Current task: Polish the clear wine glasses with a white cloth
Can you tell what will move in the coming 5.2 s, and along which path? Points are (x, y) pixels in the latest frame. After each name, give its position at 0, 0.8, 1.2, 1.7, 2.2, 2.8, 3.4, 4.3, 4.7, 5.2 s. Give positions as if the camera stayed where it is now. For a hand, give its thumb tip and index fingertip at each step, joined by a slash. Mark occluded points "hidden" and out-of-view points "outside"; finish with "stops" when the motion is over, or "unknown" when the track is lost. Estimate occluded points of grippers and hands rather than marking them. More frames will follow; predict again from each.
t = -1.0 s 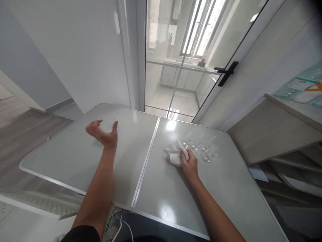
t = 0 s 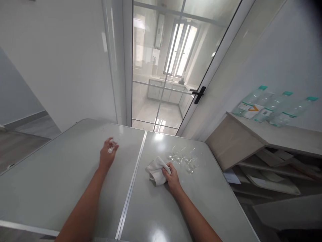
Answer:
white cloth: (157, 171) (166, 189) (164, 191) (164, 200) (170, 206) (174, 208) (170, 191) (174, 181) (168, 186) (175, 181)
clear wine glass: (111, 144) (161, 186) (159, 183) (160, 198) (165, 199) (168, 196) (165, 184) (167, 190) (163, 184) (163, 182)
left hand: (119, 145)/(114, 138) (158, 193)/(163, 180) (156, 188)/(160, 176) (159, 199)/(162, 193) (161, 198)/(163, 193) (164, 200)/(166, 190) (161, 187)/(162, 179) (162, 193)/(162, 186) (159, 185)/(157, 175) (158, 181)/(158, 177)
right hand: (163, 168)/(165, 170) (168, 195)/(169, 176) (169, 187)/(167, 175) (169, 227)/(168, 220) (174, 215)/(174, 211) (178, 212)/(181, 209) (175, 193)/(179, 189) (182, 187)/(177, 179) (178, 196)/(169, 190) (177, 200)/(171, 185)

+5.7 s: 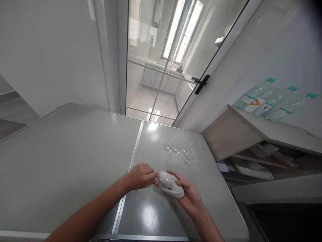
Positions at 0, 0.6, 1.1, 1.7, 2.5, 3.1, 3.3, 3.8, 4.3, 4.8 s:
white cloth: (171, 185) (163, 193) (167, 185) (163, 179) (166, 164) (158, 166) (165, 166) (153, 160) (152, 177) (152, 167)
clear wine glass: (164, 179) (159, 189) (165, 189) (163, 183) (159, 164) (159, 169) (162, 169) (154, 156) (152, 159) (150, 159)
left hand: (161, 183)/(153, 182) (158, 185)/(150, 182) (161, 192)/(151, 184) (158, 186)/(153, 172) (157, 159)/(149, 161) (157, 173)/(153, 174) (157, 172)/(151, 170) (154, 159)/(149, 148) (152, 163)/(155, 150) (154, 163)/(151, 148)
right hand: (175, 184)/(169, 172) (169, 196)/(173, 193) (178, 189)/(173, 182) (176, 183)/(164, 184) (161, 175)/(165, 160) (161, 166)/(156, 166) (170, 159)/(162, 159) (159, 158)/(152, 154) (155, 169)/(149, 171) (149, 168)/(149, 167)

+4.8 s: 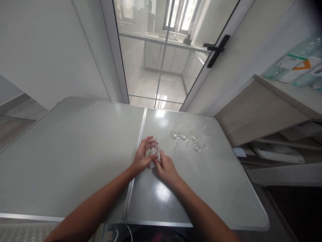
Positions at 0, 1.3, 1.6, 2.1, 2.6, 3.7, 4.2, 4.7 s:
white cloth: (155, 158) (156, 156) (154, 165) (155, 169) (153, 163) (160, 154) (155, 153) (163, 151)
clear wine glass: (152, 150) (152, 150) (151, 148) (151, 151) (152, 149) (153, 150) (151, 149) (158, 157)
left hand: (157, 155)/(153, 138) (156, 158)/(154, 138) (152, 156)/(154, 138) (149, 158)/(156, 140) (152, 152)/(155, 141) (154, 152)/(154, 140) (151, 145)/(155, 139) (157, 153)/(158, 142)
right hand: (153, 159)/(152, 158) (155, 157)/(155, 158) (156, 157)/(155, 163) (156, 159)/(155, 166) (153, 158)/(154, 161) (157, 154)/(157, 156) (155, 162)/(151, 147) (167, 156)/(164, 144)

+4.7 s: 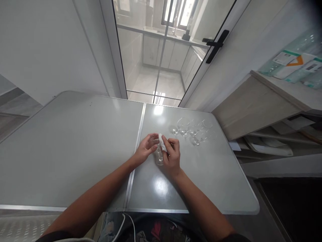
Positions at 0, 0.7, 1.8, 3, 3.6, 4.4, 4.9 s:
white cloth: (163, 143) (154, 147) (161, 148) (166, 143) (164, 145) (164, 149) (157, 153)
clear wine glass: (157, 149) (147, 139) (153, 141) (151, 138) (157, 147) (154, 144) (150, 138)
left hand: (157, 145)/(158, 135) (147, 137)/(147, 128) (152, 138)/(154, 130) (150, 138)/(149, 129) (160, 157)/(159, 139) (156, 154)/(154, 135) (154, 142)/(149, 129)
right hand: (166, 148)/(164, 136) (154, 151)/(150, 143) (161, 148)/(160, 147) (171, 139)/(170, 142) (160, 146)/(161, 143) (160, 145)/(161, 145) (159, 158)/(151, 146)

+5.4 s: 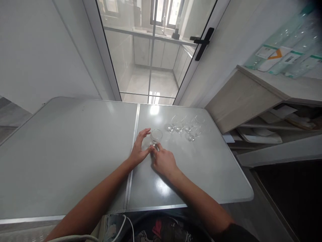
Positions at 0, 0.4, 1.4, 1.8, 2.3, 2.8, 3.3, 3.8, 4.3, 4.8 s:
white cloth: hidden hidden hidden hidden (153, 148) (152, 144) (154, 148) (151, 145) (157, 149) (160, 150)
clear wine glass: (156, 137) (175, 134) (185, 131) stops
left hand: (155, 147)/(150, 130) (154, 144)/(153, 136) (153, 142)/(152, 137) (153, 143)/(154, 140) (151, 139)/(151, 140) (141, 132)/(141, 134) (148, 136)/(146, 134) (149, 142)/(147, 136) (152, 139)/(152, 142) (153, 141)/(151, 137)
right hand: (157, 159)/(152, 146) (177, 157)/(170, 142) (187, 155)/(181, 138) (187, 156)/(182, 143) (163, 143)/(161, 138) (164, 149)/(167, 138) (161, 142)/(162, 143) (160, 147)/(157, 142) (173, 135)/(173, 139) (170, 147)/(171, 139)

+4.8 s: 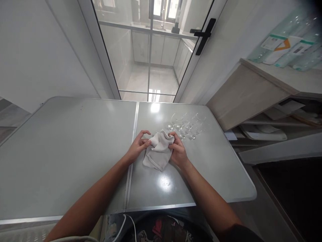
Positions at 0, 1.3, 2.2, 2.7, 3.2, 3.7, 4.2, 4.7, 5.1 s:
white cloth: (158, 150) (157, 159) (149, 161) (162, 150) (167, 146) (165, 143) (157, 147) (159, 153) (161, 155)
left hand: (151, 141)/(150, 136) (157, 147)/(157, 145) (152, 145)/(153, 144) (157, 154)/(156, 142) (155, 146)/(152, 138) (150, 141)/(151, 138) (138, 135)/(139, 144) (143, 139)/(143, 144) (149, 142)/(145, 141)
right hand: (169, 146)/(170, 138) (162, 143)/(161, 144) (156, 146)/(156, 141) (162, 133)/(163, 139) (175, 129)/(175, 135) (182, 130)/(181, 135) (177, 136)/(177, 138) (179, 148)/(176, 148) (184, 155)/(177, 150)

